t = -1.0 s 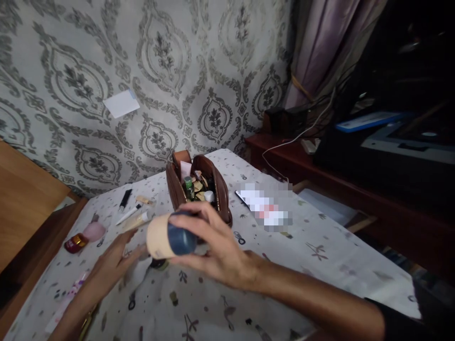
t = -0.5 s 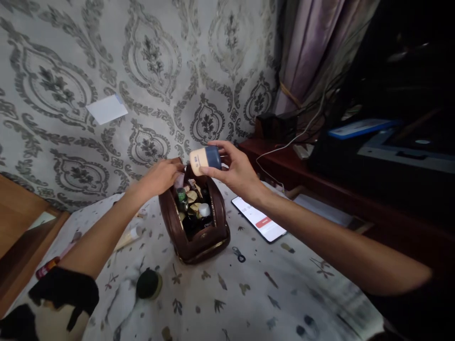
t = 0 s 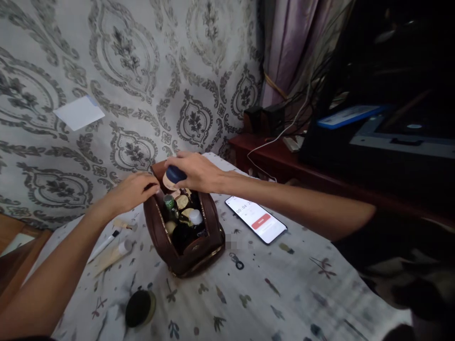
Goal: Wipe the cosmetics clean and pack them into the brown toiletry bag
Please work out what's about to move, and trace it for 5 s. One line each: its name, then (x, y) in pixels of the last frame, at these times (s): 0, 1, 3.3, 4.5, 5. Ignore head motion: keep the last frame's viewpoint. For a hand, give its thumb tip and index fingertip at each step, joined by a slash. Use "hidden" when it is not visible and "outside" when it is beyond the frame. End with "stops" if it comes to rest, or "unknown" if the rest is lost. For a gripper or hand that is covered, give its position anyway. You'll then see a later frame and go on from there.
beige bottle with navy cap: (173, 177) (165, 185) (169, 184) stops
left hand: (159, 186)/(159, 192) (159, 186)/(163, 188) (97, 288)/(108, 266) (94, 328)/(106, 306) (85, 298)/(93, 282)
right hand: (176, 184)/(168, 170) (171, 193)/(163, 184) unknown

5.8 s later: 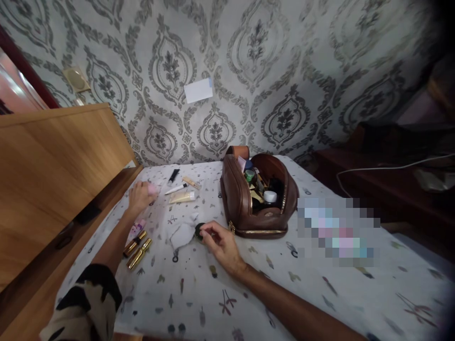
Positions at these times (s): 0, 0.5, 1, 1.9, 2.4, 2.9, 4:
pink jar: (153, 190) (192, 218) (206, 223) (211, 235) (207, 232) (213, 226) (202, 243)
white wipe: (182, 235) (182, 235) (182, 235) (208, 228) (199, 248) (192, 247) (194, 240)
left hand: (159, 192)/(153, 186) (183, 213)/(192, 209) (194, 219)/(199, 219) (205, 233)/(210, 219) (202, 225)/(199, 215) (196, 272)/(197, 239) (198, 222)/(196, 236)
right hand: (202, 231)/(200, 232) (199, 236)/(205, 212) (203, 235)/(209, 217) (206, 245)/(208, 236) (199, 248)/(207, 225) (209, 234)/(214, 222) (195, 261)/(197, 234)

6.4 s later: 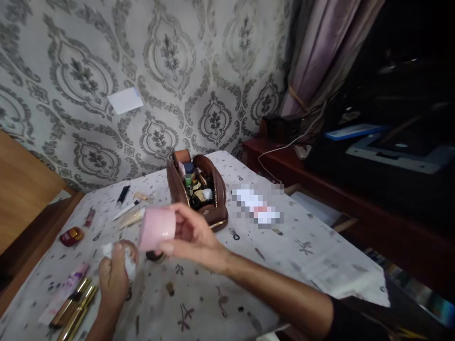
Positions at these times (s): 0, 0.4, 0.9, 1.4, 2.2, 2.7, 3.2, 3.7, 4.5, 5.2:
pink jar: (157, 230) (196, 162) (193, 165) (194, 170) (194, 176) (194, 179) stops
red jar with gold lid: (71, 237) (71, 237) (71, 237) (71, 237) (71, 237) (71, 237) hidden hidden hidden (165, 262)
white wipe: (122, 260) (133, 258) (137, 259) (138, 258) (142, 256) (136, 250) (77, 225) (70, 228) (165, 262) (134, 292)
left hand: (121, 242)/(130, 262) (134, 242)/(135, 261) (139, 243)/(137, 261) (142, 244)/(136, 262) (147, 244)/(140, 261) (141, 242)/(137, 261) (81, 226)/(76, 219) (87, 225)/(77, 225) (169, 262)/(166, 240) (145, 242)/(166, 245)
right hand: (156, 251)/(161, 217) (195, 172)/(195, 157) (195, 168)/(196, 161) (196, 173)/(196, 170) (196, 180)/(191, 176) unknown

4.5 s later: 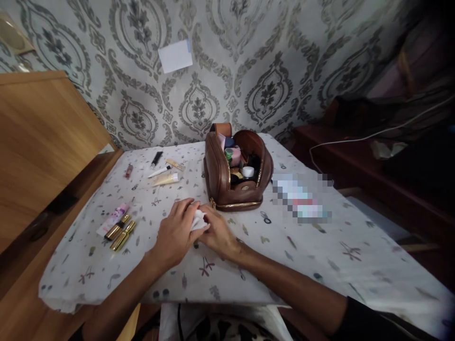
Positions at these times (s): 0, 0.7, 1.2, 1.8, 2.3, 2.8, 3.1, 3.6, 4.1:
red jar with gold lid: hidden (191, 223) (194, 231) (191, 216) (193, 227) (189, 222) (184, 230) (189, 221) (186, 222)
white wipe: (198, 221) (172, 235) (178, 235) (187, 236) (182, 241) (174, 229) (172, 223) (180, 226) (176, 228)
left hand: (202, 222)/(200, 204) (187, 198)/(200, 208) (190, 206)/(188, 217) (199, 224)/(188, 203) (199, 236)/(191, 218) (173, 205)/(180, 222) (183, 208)/(189, 214) (191, 224)/(192, 211) (184, 223)/(186, 209)
right hand: (193, 227)/(190, 213) (186, 239)/(185, 209) (185, 246)/(181, 217) (194, 218)/(193, 217) (196, 206)/(190, 237) (197, 219)/(189, 219) (188, 244)/(185, 218) (189, 234)/(190, 218) (193, 240)/(192, 215)

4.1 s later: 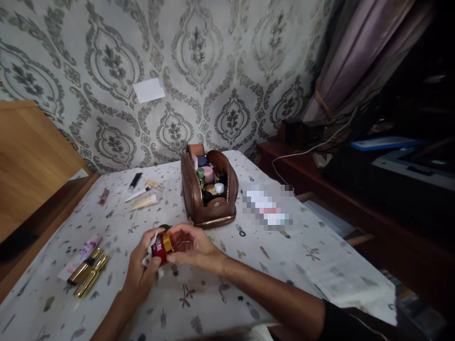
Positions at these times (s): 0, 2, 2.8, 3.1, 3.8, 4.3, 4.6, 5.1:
red jar with gold lid: (161, 246) (214, 173) (212, 181) stops
round jar with dark green lid: (164, 228) (164, 228) (164, 228) (164, 228) (164, 237) (176, 239) (180, 231) (175, 239)
white wipe: (150, 254) (153, 254) (157, 257) (155, 254) (170, 244) (177, 253) (172, 247) (185, 243)
left hand: (157, 247)/(161, 231) (139, 237)/(148, 239) (147, 240)/(155, 242) (141, 237)/(146, 238) (168, 240)/(161, 228) (175, 238)/(173, 229) (172, 249)/(168, 225) (178, 248)/(184, 230)
right hand: (164, 265)/(166, 237) (210, 181)/(215, 172) (211, 182)/(216, 178) (201, 200)/(198, 205) (176, 250)/(172, 241) (171, 265)/(167, 235) (170, 248)/(170, 231) (171, 261)/(163, 252)

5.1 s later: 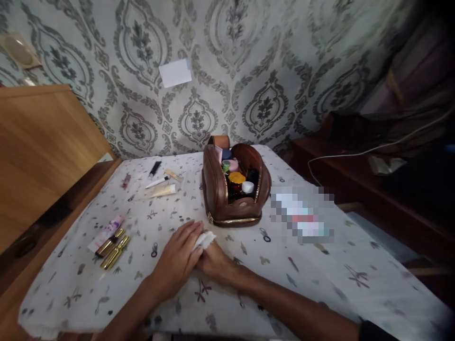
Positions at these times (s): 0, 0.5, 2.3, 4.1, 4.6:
round jar with dark green lid: (194, 236) (190, 245) (192, 235) (233, 181) (227, 181)
white wipe: (204, 241) (182, 234) (182, 268) hidden hidden
left hand: (197, 245)/(203, 227) (185, 221)/(194, 223) (188, 242)/(191, 252) unknown
right hand: (188, 256)/(181, 246) (182, 260)/(179, 234) (191, 247)/(194, 227) (235, 189)/(234, 181) (225, 186)/(227, 183)

